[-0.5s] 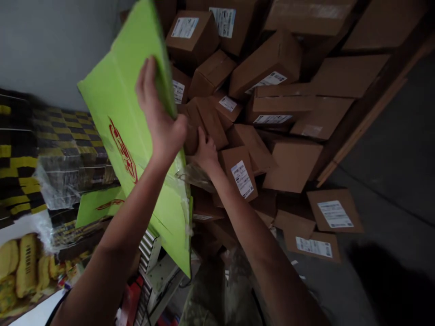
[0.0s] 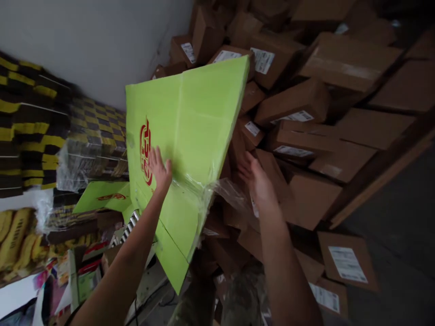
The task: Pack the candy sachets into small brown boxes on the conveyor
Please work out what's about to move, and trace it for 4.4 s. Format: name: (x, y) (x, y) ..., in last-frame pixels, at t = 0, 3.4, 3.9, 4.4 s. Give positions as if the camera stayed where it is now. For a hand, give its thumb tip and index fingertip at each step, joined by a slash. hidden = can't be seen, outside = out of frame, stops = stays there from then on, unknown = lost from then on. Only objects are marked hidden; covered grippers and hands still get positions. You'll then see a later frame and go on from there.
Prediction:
large green cardboard sheet with red logo: (180, 154) hidden hidden (194, 145)
closed small brown box: hidden (161, 177) (188, 182) (235, 192)
right hand: (242, 161)/(242, 151) (156, 196)/(161, 180) unknown

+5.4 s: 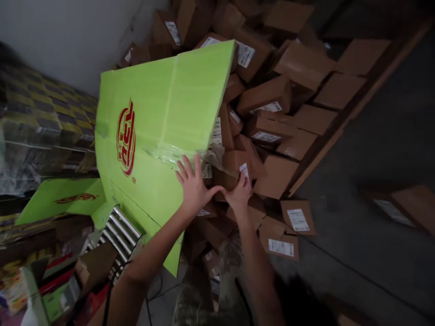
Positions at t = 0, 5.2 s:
large green cardboard sheet with red logo: (156, 136) (119, 201)

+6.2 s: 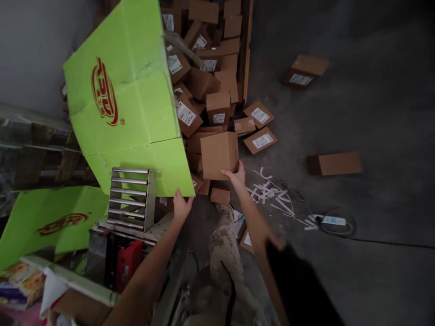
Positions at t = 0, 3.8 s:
right hand: (223, 172)/(238, 161) outside

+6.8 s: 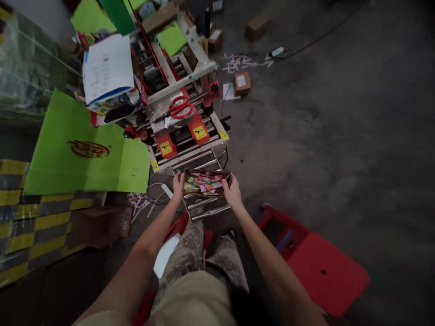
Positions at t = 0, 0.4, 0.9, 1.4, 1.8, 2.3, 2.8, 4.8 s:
small brown box of candy sachets: (204, 185) (207, 183) (207, 180) (207, 180) (203, 169) (203, 169) (196, 149) (187, 134)
black crank handle: (226, 120) (226, 120) (226, 120) (226, 120) (226, 120) (226, 120) (226, 120) (231, 132)
right hand: (226, 180)/(229, 176) (204, 193)/(212, 187) (210, 185)/(213, 180) (217, 194)/(210, 182) (212, 190)/(205, 183) (217, 112)/(216, 115) unknown

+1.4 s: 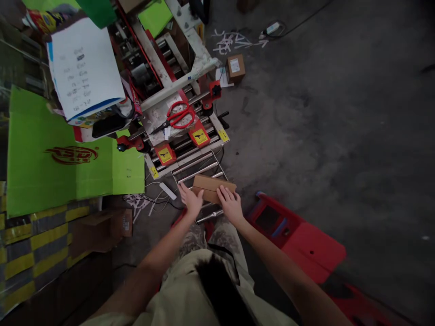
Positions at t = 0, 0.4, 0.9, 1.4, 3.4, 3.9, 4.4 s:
small brown box of candy sachets: (213, 189) (208, 180) (208, 179) (199, 158) (187, 141) stops
black crank handle: (224, 118) (224, 118) (224, 118) (224, 118) (229, 130) (228, 112) (227, 111)
left hand: (204, 190)/(183, 183) (216, 174)/(191, 166) (215, 185)/(202, 174) (203, 160)/(190, 153) (190, 135)/(181, 139) stops
right hand: (224, 203)/(216, 191) (220, 202)/(212, 195) (215, 111)/(214, 113) unknown

